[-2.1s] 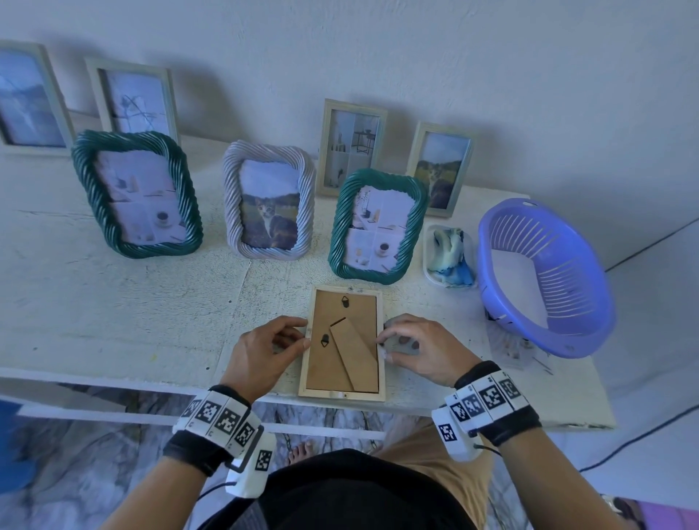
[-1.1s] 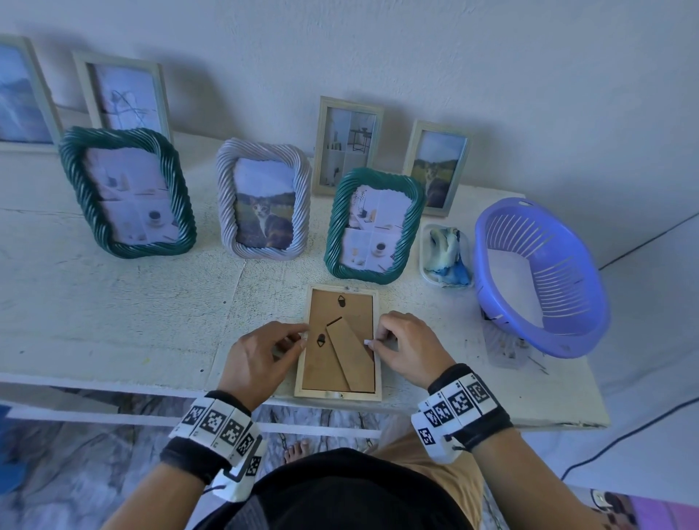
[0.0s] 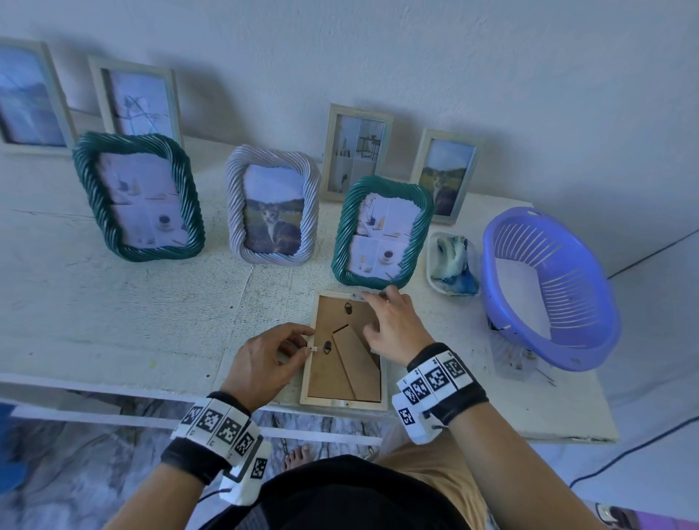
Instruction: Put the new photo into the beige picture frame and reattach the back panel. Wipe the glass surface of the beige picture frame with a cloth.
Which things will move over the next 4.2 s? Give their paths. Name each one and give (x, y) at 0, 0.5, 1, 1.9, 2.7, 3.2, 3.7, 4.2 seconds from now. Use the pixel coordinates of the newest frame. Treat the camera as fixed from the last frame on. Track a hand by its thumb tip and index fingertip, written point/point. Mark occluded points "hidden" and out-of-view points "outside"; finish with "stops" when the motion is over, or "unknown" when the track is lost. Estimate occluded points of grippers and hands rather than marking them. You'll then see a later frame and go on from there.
beige picture frame with cat photo: (345, 350) (345, 350) (344, 349) (354, 348) (380, 336) (337, 336) (333, 332) (345, 339)
blue and white cloth: (452, 264) (452, 264) (452, 264) (452, 264) (452, 264) (440, 242) (442, 249) (376, 319)
left hand: (308, 351)/(314, 338) (309, 350)/(315, 337) (309, 351)/(315, 336) (312, 303)/(319, 294) (344, 292)/(344, 271) (297, 296)/(303, 272) (297, 293)/(301, 264) (314, 298)/(313, 266)
right hand: (369, 323)/(361, 292) (368, 332)/(357, 299) (330, 402)/(355, 324) (374, 343)/(373, 312) (422, 326)/(413, 311) (439, 257)/(449, 235) (448, 261)/(445, 247) (371, 324)/(371, 301)

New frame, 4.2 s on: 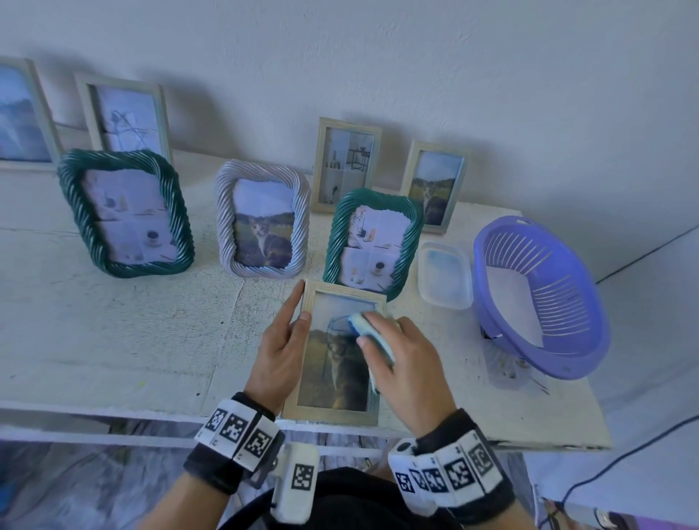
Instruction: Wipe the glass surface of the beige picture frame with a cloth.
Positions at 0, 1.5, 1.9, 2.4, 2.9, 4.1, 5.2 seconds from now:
beige picture frame with cat photo: (337, 353) (323, 357) (324, 366) (326, 358) (318, 360) (322, 359) (324, 357)
blue and white cloth: (368, 332) (316, 347) (331, 350) (343, 347) (331, 384) (313, 364) (311, 380)
left hand: (306, 313)/(304, 280) (286, 323)/(279, 287) (286, 330)/(281, 294) (288, 322)/(281, 288) (279, 326)/(270, 293) (285, 320)/(278, 287) (282, 316)/(278, 284)
right hand: (363, 338)/(362, 314) (325, 363)/(313, 352) (337, 369)/(327, 356) (348, 360)/(340, 348) (335, 406)/(328, 389) (321, 379)/(317, 380) (319, 394)/(310, 391)

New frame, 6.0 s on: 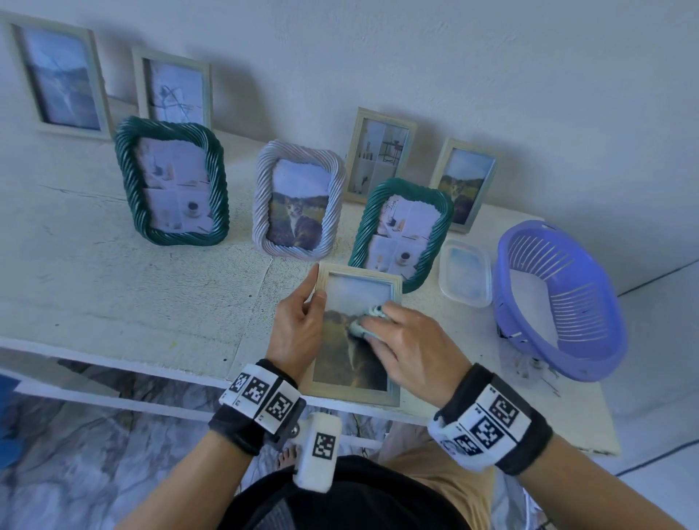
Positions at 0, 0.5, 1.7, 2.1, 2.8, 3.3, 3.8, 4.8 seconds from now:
beige picture frame with cat photo: (353, 333) (351, 348) (354, 354) (343, 352) (321, 334) (326, 326) (349, 320) (346, 323)
blue and white cloth: (367, 322) (371, 304) (343, 343) (341, 361) (456, 300) (453, 254) (461, 278) (461, 278)
left hand: (318, 291)/(316, 264) (323, 299)/(316, 272) (322, 309)/(321, 277) (313, 308)/(311, 278) (286, 297)/(282, 266) (292, 288)/(288, 259) (318, 275)/(314, 268) (363, 299)/(353, 279)
right hand: (369, 338)/(361, 330) (377, 316)/(377, 315) (351, 344)/(347, 345) (343, 373)/(337, 367) (455, 290)/(452, 283) (450, 268)/(463, 258) (397, 312)/(373, 319) (377, 333)/(370, 329)

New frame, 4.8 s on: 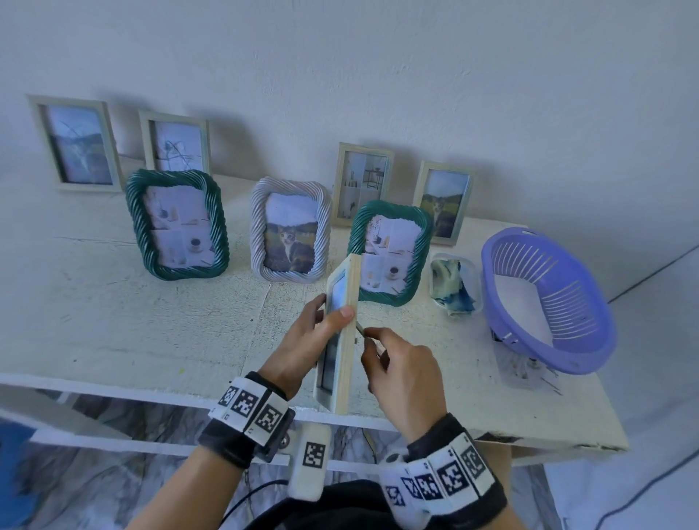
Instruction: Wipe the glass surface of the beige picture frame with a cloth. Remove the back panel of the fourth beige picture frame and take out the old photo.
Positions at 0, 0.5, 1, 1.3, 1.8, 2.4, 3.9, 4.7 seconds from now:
beige picture frame with cat photo: (339, 333) (354, 348) (349, 308) (340, 211) (286, 82) (275, 151) (278, 161) (278, 161)
beige picture frame: (177, 152) (177, 152) (177, 152) (177, 152) (177, 152) (177, 152) (166, 129) (294, 165)
still-life collage photo: (178, 152) (178, 152) (178, 152) (178, 152) (178, 152) (178, 152) (164, 126) (293, 161)
left hand: (348, 306)/(343, 292) (295, 276)/(336, 300) (296, 228)/(338, 265) (285, 125)/(325, 182) (242, 15)/(272, 57) (254, 110)/(266, 133) (148, 110)/(154, 108) (265, 117)/(277, 121)
right hand: (368, 340)/(362, 337) (398, 312)/(378, 324) (394, 280)/(381, 295) (392, 187)/(384, 178) (319, 45)/(327, 23) (303, 122)/(303, 118) (209, 112)/(214, 119) (342, 163)/(331, 160)

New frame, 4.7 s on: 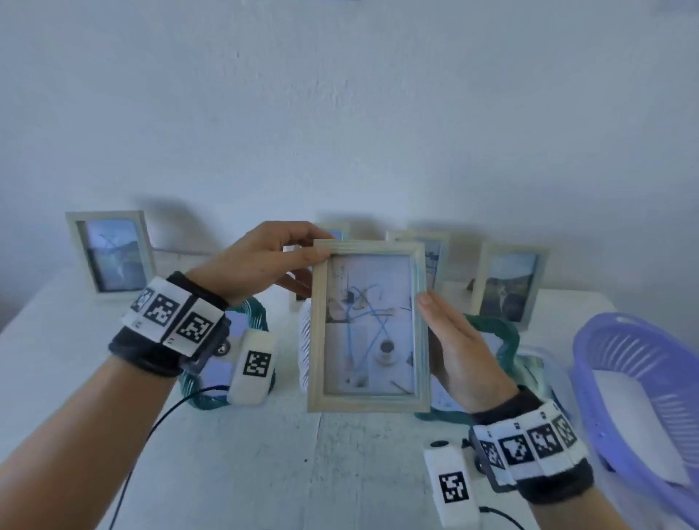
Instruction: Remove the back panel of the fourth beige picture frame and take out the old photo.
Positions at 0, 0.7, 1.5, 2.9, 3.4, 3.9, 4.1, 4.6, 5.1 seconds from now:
beige picture frame: (369, 326) (460, 520) (441, 514) outside stops
brown back panel with stand: hidden hidden (440, 512) outside outside outside outside outside outside
still-life collage photo: (369, 325) (454, 515) hidden hidden hidden hidden hidden hidden hidden
left hand: (325, 253)/(336, 251) (502, 515)/(416, 402) (391, 483)/(387, 468) (420, 519)/(403, 495) (418, 520)/(403, 498) (420, 525)/(404, 496) (418, 525)/(402, 494) (418, 524)/(403, 495) (412, 526)/(405, 496)
right hand: (419, 299)/(403, 292) (490, 454)/(445, 444) (484, 505)/(469, 491) (450, 464)/(466, 450) (460, 449)/(477, 461) (469, 522)/(474, 517) outside outside outside

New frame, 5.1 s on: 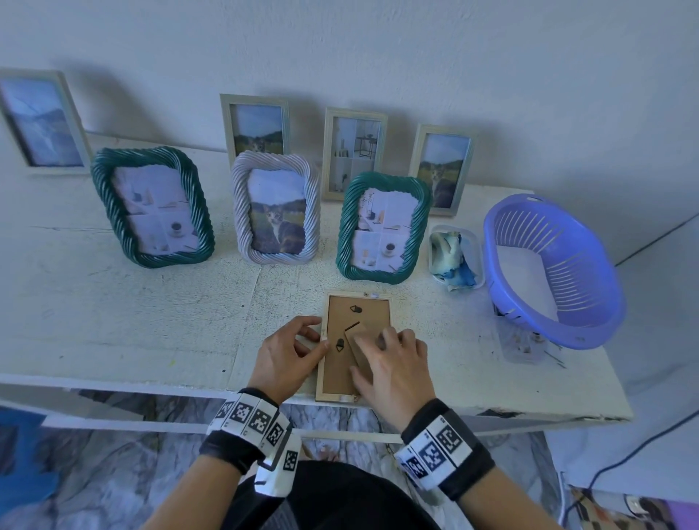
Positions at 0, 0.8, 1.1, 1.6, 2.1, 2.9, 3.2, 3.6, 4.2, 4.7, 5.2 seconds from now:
brown back panel with stand: (357, 346) (430, 353) (428, 354) (441, 354) stops
still-life collage photo: hidden (359, 347) (359, 347) (352, 345) (352, 341) (361, 317) (348, 324) (412, 338) (516, 381) (525, 334) (528, 343)
left hand: (327, 342)/(323, 322) (325, 342)/(321, 323) (325, 343)/(321, 323) (324, 343)/(322, 323) (326, 343)/(323, 323) (340, 308)/(340, 308) (331, 296)/(351, 300) (374, 299)/(380, 296) (496, 301)/(508, 279) (507, 284)/(511, 271) (504, 303)/(503, 282)
right hand: (353, 374)/(361, 350) (431, 370)/(430, 346) (404, 359)/(409, 335) (326, 386)/(348, 309) (326, 375)/(349, 301) (372, 321)/(391, 266) (370, 320)/(379, 285) (446, 360)/(441, 349) (550, 416)/(550, 405) (552, 349)/(556, 351) (619, 344)/(624, 351)

